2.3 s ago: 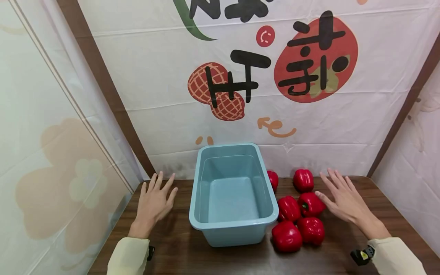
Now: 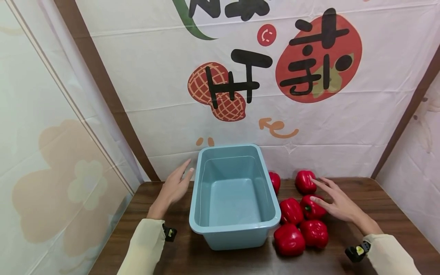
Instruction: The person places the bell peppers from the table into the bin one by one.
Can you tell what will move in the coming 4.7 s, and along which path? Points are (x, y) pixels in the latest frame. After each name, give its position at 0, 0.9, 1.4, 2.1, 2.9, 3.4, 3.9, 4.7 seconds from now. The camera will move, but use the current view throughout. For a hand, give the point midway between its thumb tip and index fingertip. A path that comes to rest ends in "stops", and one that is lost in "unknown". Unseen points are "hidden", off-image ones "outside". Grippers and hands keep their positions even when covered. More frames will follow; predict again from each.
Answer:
left hand: (183, 163) (195, 158) (200, 159) (197, 162) stops
right hand: (303, 190) (300, 193) (301, 194) (299, 196) stops

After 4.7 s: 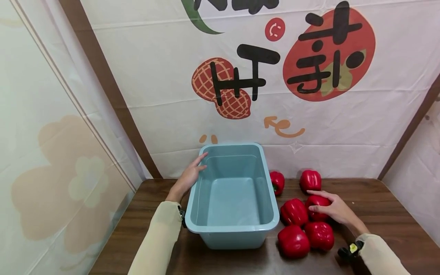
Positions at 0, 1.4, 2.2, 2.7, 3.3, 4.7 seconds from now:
red bell pepper: (318, 207) (323, 191) (320, 185) (319, 181) (315, 177) (303, 170)
right hand: (301, 198) (307, 182) (305, 174) (303, 172) (298, 168) (288, 161)

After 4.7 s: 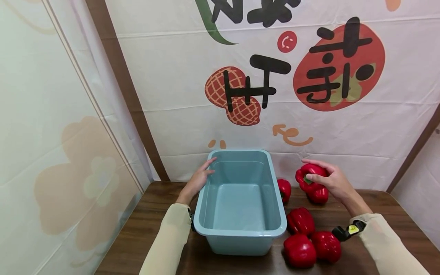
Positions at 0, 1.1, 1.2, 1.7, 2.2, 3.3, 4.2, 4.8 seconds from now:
red bell pepper: (311, 177) (294, 172) (291, 172) (282, 170) (274, 171) (257, 181) (255, 187) (254, 187)
right hand: (296, 167) (279, 162) (276, 162) (266, 162) (258, 162) (240, 174) (237, 181) (236, 183)

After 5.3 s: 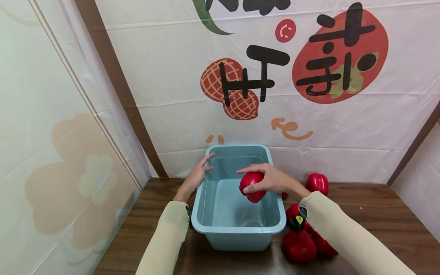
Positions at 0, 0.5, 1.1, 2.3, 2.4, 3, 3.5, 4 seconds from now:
red bell pepper: (253, 186) (228, 221) stops
right hand: (233, 181) (233, 180) (239, 173) (285, 177) (286, 180) (287, 198) (285, 207) (284, 209)

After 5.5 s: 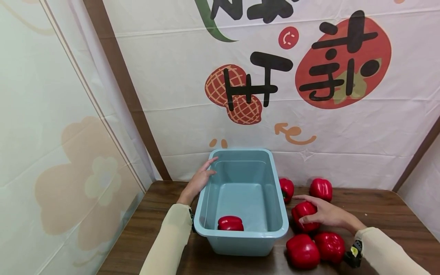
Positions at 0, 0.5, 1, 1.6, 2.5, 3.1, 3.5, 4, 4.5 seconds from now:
red bell pepper: (305, 217) (306, 214) (306, 211) (307, 209) (308, 208) (309, 201) (310, 196) (311, 190) (309, 186)
right hand: (289, 208) (289, 206) (289, 204) (290, 201) (289, 201) (290, 196) (291, 190) (292, 184) (291, 177)

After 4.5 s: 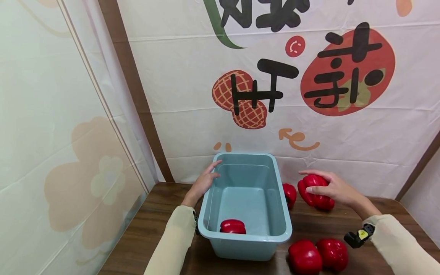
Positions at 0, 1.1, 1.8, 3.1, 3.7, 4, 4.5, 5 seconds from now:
red bell pepper: (313, 190) (311, 184) (308, 182) (302, 178) (294, 176) (290, 176) (285, 177) (278, 178)
right hand: (295, 182) (291, 175) (289, 173) (283, 169) (275, 168) (271, 168) (266, 168) (260, 170)

